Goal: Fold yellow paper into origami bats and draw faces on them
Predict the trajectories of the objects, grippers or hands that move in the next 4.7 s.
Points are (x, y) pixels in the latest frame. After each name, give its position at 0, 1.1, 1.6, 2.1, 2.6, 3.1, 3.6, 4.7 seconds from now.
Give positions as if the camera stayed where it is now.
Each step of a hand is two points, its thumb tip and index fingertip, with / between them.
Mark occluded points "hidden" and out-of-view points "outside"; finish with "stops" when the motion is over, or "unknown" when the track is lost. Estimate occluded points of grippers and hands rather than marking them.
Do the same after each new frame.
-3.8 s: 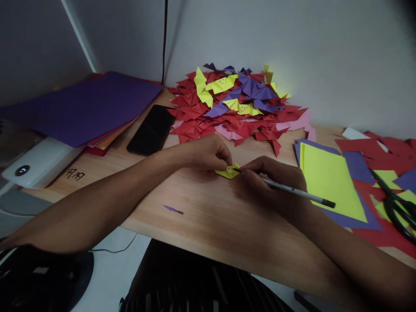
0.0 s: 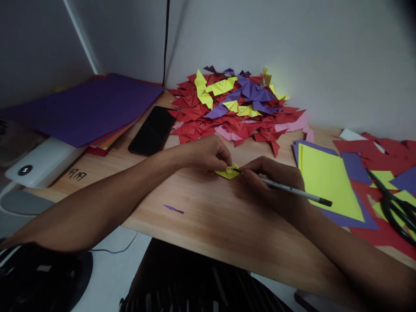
right hand: (245, 173)/(243, 175) (242, 175)/(239, 175) (242, 174)/(239, 175) (241, 174)/(238, 175) (241, 174)/(239, 175) (248, 169)/(247, 172) (247, 173)/(245, 177) (249, 163)/(244, 156)

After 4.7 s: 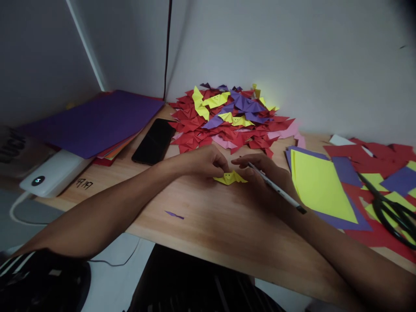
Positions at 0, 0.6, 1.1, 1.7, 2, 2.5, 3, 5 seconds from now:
yellow origami bat: (231, 178) (233, 173) (236, 161) (235, 157) (236, 148) (226, 92) (245, 84) (242, 85)
white pen with black cap: (276, 187) (268, 188) (283, 176) (279, 175) (279, 173) (279, 173) (274, 173) (310, 203)
yellow paper sheet: (320, 184) (320, 184) (320, 184) (320, 184) (320, 184) (320, 184) (320, 184) (333, 144)
left hand: (218, 175)/(228, 181) (228, 173)/(233, 178) (229, 162)/(226, 160) (229, 157)/(220, 156) (225, 148)/(220, 146) (217, 96)/(210, 93) (236, 85)/(230, 82) unknown
right hand: (244, 169)/(239, 163) (243, 171)/(242, 169) (255, 159)/(259, 157) (255, 157)/(260, 155) (259, 154)/(261, 153) (261, 153)/(260, 153) (259, 156)/(258, 153) (291, 165)/(268, 166)

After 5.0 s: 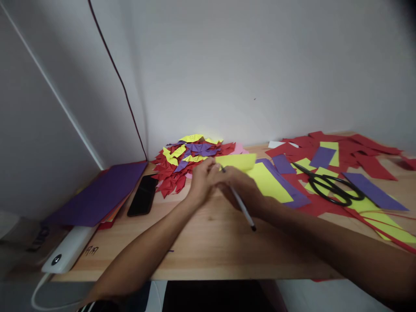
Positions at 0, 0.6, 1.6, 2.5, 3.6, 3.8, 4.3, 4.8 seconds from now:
white pen with black cap: (239, 201) (247, 179) (230, 174) stops
yellow paper sheet: (236, 162) (198, 186) (195, 180) (198, 205) (189, 219) (185, 218) (190, 226) (192, 228)
right hand: (218, 182)/(211, 187) (250, 168)/(248, 168) unknown

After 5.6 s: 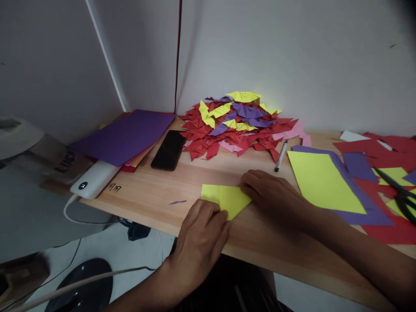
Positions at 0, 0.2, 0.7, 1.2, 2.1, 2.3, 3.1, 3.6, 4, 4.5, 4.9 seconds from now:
left hand: (226, 225)/(232, 218) (228, 228)/(234, 215) (230, 233)/(239, 219) (230, 232)/(239, 220) (230, 232)/(239, 218) (229, 231)/(239, 218) (231, 235)/(241, 226) (232, 241)/(238, 224) (224, 244)/(233, 227) (291, 290)/(274, 232) (251, 277)/(236, 228)
right hand: (245, 186)/(247, 193) (246, 188)/(248, 195) (246, 187)/(250, 194) (263, 183)/(262, 191) (260, 186)/(265, 194) (260, 186)/(263, 194) (244, 277)/(225, 223) (257, 235)/(245, 202) (263, 237)/(257, 205) (281, 260)/(263, 233) (274, 260)/(266, 237)

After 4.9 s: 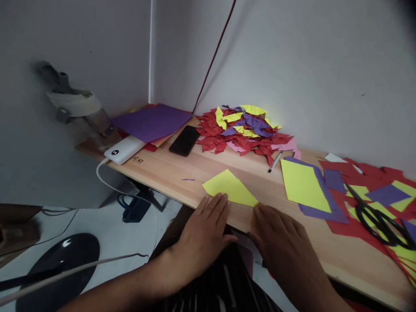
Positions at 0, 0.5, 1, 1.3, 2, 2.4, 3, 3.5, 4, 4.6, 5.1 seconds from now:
yellow paper sheet: (228, 188) (231, 188) (227, 187) (224, 185) (231, 196) (232, 200) (231, 192) (232, 187) (240, 172) (243, 161) (242, 165)
left hand: (237, 239)/(231, 204) (228, 231)/(235, 207) (221, 227)/(223, 204) (218, 226)/(223, 204) (223, 221)/(224, 200) (227, 210)/(225, 188) (225, 198)/(227, 183) (221, 192)/(227, 179) (228, 163)/(232, 179) (239, 153)/(238, 157) (225, 147)/(226, 144)
right hand: (257, 229)/(253, 215) (219, 227)/(218, 198) (247, 231)/(249, 205) (231, 221)/(232, 196) (235, 232)/(240, 206) (227, 239)/(229, 213) (223, 227)/(224, 201) (232, 206)/(223, 199) (248, 178)/(239, 173) (267, 155)/(264, 149) (250, 164)/(257, 176)

